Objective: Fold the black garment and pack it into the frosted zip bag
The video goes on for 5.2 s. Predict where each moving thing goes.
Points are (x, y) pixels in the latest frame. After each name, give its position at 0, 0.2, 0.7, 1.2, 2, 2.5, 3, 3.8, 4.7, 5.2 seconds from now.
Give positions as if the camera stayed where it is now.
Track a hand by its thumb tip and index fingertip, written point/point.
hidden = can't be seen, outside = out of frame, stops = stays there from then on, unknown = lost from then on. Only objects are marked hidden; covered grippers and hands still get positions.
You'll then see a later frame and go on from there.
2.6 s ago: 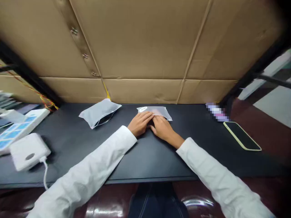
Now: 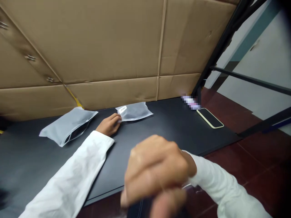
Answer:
frosted zip bag with white label: (135, 111) (133, 111) (133, 111) (134, 109) (134, 109) (135, 111) (138, 113) (132, 116) (133, 118) (127, 114)
black garment: hidden hidden hidden hidden hidden hidden hidden (134, 123) (140, 125) (151, 123)
left hand: (121, 122)/(122, 122) (121, 122)/(124, 122) (119, 121)/(119, 123) (116, 120)/(113, 115) (113, 120)/(113, 115) (126, 123)/(126, 123) (131, 126)/(129, 130) (125, 122)/(125, 124) (128, 123)/(129, 124) (120, 119)/(119, 121)
right hand: (130, 168)/(124, 167) (139, 121)/(137, 119) (149, 116)/(148, 115) (153, 113)/(153, 107) (154, 112)/(154, 107) (146, 117)/(142, 112) (139, 123)/(139, 125) (142, 124)/(141, 121) (146, 123)/(149, 123) (159, 102)/(155, 106)

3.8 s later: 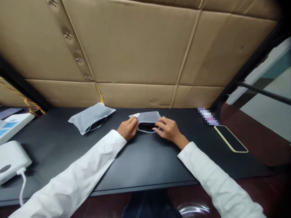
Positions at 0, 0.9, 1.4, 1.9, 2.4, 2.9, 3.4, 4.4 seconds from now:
frosted zip bag with white label: (147, 119) (149, 122) (143, 117) stops
black garment: (147, 127) (152, 129) (164, 129) (166, 129) (160, 132) (155, 130) (153, 130) (153, 153)
left hand: (138, 124)/(138, 125) (141, 125)/(141, 126) (133, 120)/(133, 121) (153, 147)/(159, 135) (153, 149)/(149, 143) (132, 134)/(136, 130) (131, 128)/(135, 126) unknown
right hand: (154, 128)/(153, 125) (158, 128)/(162, 130) (175, 110)/(170, 113) (177, 112)/(177, 112) (171, 121)/(168, 109) (180, 136)/(174, 127) (174, 133)/(173, 132) (173, 127)/(172, 129)

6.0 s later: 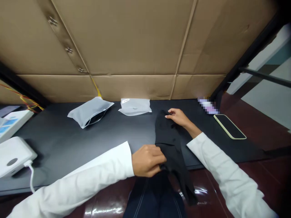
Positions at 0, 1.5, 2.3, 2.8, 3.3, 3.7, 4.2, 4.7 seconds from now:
frosted zip bag with white label: (135, 107) (142, 110) (148, 109) (144, 110) (143, 111) (144, 111) (150, 106) (150, 106)
black garment: (171, 151) (167, 116) hidden hidden hidden hidden hidden hidden
left hand: (163, 164)/(165, 163) (131, 114)/(135, 114) (137, 119)/(152, 112) (134, 115)/(139, 111) (145, 124)/(147, 119) (144, 120)/(146, 120) (132, 110)/(132, 112) (134, 112)/(133, 114)
right hand: (165, 116)/(168, 116) (174, 118)/(172, 115) (150, 114)/(145, 116) (155, 121)/(149, 117) (152, 121)/(150, 122) (154, 119)/(154, 120) (166, 105)/(170, 102) (167, 108)/(167, 104)

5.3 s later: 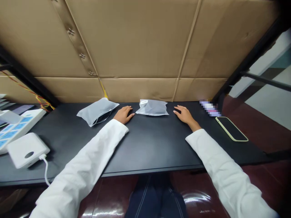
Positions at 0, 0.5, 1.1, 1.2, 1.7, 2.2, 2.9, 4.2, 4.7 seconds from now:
frosted zip bag with white label: (152, 108) (152, 108) (153, 107) (154, 108) (155, 110) (167, 111) (151, 113) (148, 108) (151, 112)
black garment: hidden hidden hidden hidden hidden hidden hidden (154, 125) (162, 132)
left hand: (134, 114)/(133, 110) (134, 114)/(133, 110) (141, 117)/(140, 118) (144, 120)/(144, 121) (149, 126)/(146, 129) (140, 119)/(138, 122) (149, 122)/(149, 124) (145, 124)/(151, 123) (153, 139)/(158, 139)
right hand: (174, 111)/(174, 108) (174, 111)/(174, 108) (160, 115)/(157, 110) (154, 120)/(150, 117) (156, 123)/(157, 125) (176, 111)/(176, 112) (156, 122)/(154, 123) (168, 114)/(164, 114) (171, 111)/(170, 108)

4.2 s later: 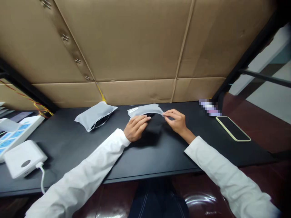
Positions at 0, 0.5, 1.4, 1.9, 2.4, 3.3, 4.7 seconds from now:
frosted zip bag with white label: (145, 110) (149, 115) (154, 112) (164, 107) (172, 108) (178, 108) (178, 108)
black garment: (152, 128) (161, 135) (167, 142) (159, 133) (140, 121) (146, 126) (146, 136)
left hand: (143, 128)/(149, 126) (152, 142)/(157, 142) (158, 165)/(172, 159) (152, 147)/(159, 127) (121, 114)/(125, 116) (118, 127)/(125, 128) (129, 117)/(127, 118)
right hand: (166, 116)/(162, 116) (169, 113)/(168, 109) (171, 111)/(173, 109) (181, 109)/(182, 107) (189, 111)/(184, 106) (171, 126)/(170, 120) (168, 118)/(170, 120)

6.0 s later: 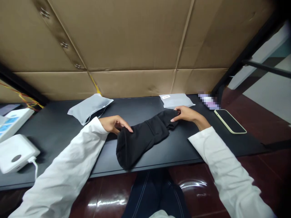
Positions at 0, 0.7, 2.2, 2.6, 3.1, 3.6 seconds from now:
frosted zip bag with white label: (176, 101) (176, 101) (162, 102) (158, 105) (152, 105) (154, 106)
black garment: (145, 136) (150, 138) (180, 96) (157, 118) (158, 125) hidden
left hand: (124, 137)/(132, 133) (143, 138)/(150, 135) (161, 107)/(165, 106) (155, 118)/(155, 116) (149, 118)/(154, 107) (152, 121)/(164, 113)
right hand: (172, 121)/(177, 116) (156, 130)/(151, 128) (179, 101)/(186, 91) (161, 122)/(156, 114) (161, 124)/(153, 119) (153, 117)/(152, 113)

